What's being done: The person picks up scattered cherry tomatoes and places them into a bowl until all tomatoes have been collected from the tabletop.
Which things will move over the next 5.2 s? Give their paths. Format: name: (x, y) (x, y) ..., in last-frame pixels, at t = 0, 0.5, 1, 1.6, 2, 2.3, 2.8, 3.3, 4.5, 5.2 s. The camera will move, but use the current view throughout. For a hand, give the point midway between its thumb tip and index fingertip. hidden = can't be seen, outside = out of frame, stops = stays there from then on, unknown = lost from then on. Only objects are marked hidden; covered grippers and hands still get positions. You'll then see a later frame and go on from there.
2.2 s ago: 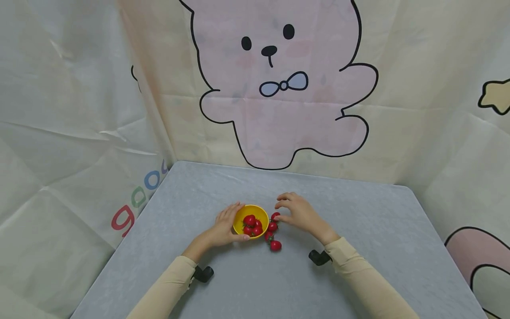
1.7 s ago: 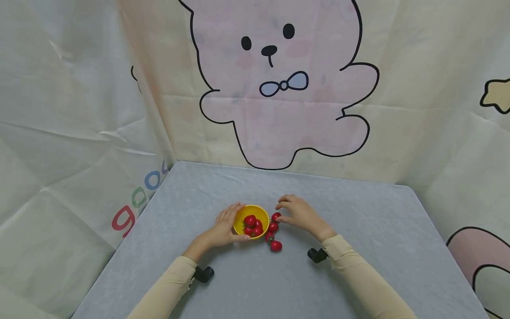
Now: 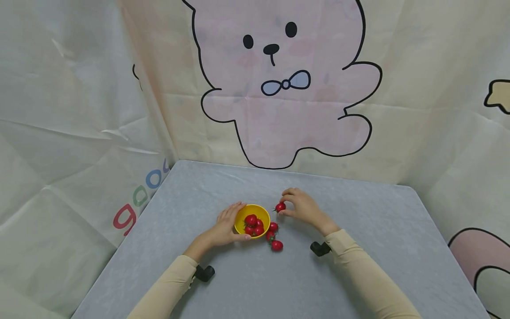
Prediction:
red cherry tomato: (280, 207) (275, 219) (278, 215) (279, 215) (279, 210) (275, 207) (262, 209) (261, 210) (258, 214) (258, 214)
right hand: (283, 211) (280, 212) (280, 217) (280, 219) (282, 214) (277, 212) (265, 213) (262, 212) (274, 213) (277, 226)

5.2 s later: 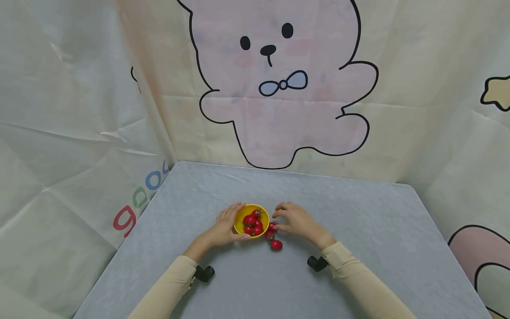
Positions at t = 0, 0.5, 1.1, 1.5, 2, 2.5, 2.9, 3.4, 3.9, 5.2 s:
red cherry tomato: (273, 228) (274, 226) (281, 225) (281, 225) (281, 225) (280, 213) (267, 208) (254, 209) (244, 214) (241, 223)
right hand: (276, 225) (277, 229) (285, 227) (284, 229) (284, 229) (282, 218) (267, 212) (253, 212) (244, 216) (255, 213)

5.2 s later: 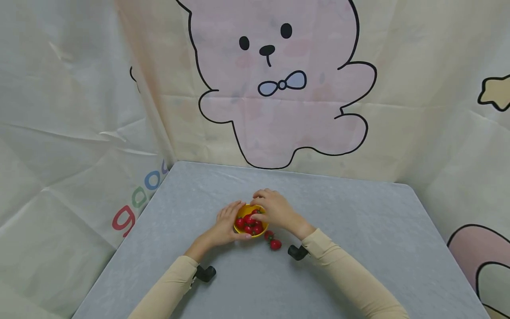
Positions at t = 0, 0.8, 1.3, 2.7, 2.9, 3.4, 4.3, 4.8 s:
red cherry tomato: (276, 245) (276, 245) (276, 245) (275, 244) (277, 241) (281, 233) (273, 219) (266, 214)
right hand: (254, 213) (277, 220) (281, 232) (277, 248) (278, 246) (282, 238) (274, 223) (267, 218)

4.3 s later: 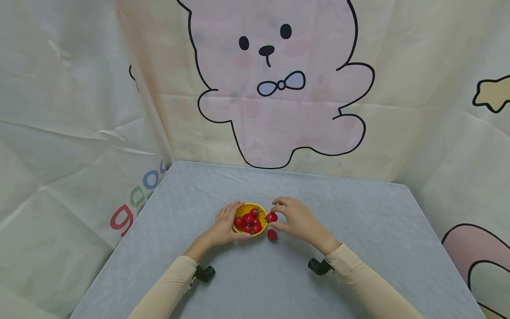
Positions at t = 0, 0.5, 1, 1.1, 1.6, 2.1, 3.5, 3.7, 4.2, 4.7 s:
red cherry tomato: (272, 218) (265, 214) (261, 217) stops
red cherry tomato: (273, 235) (273, 235) (273, 235) (273, 235) (273, 235) (273, 235) (273, 231) (276, 225) (268, 211) (261, 207)
right hand: (273, 222) (266, 218) (264, 215) (264, 215) (274, 221) (276, 228) (276, 236) (278, 229) (270, 215) (264, 211)

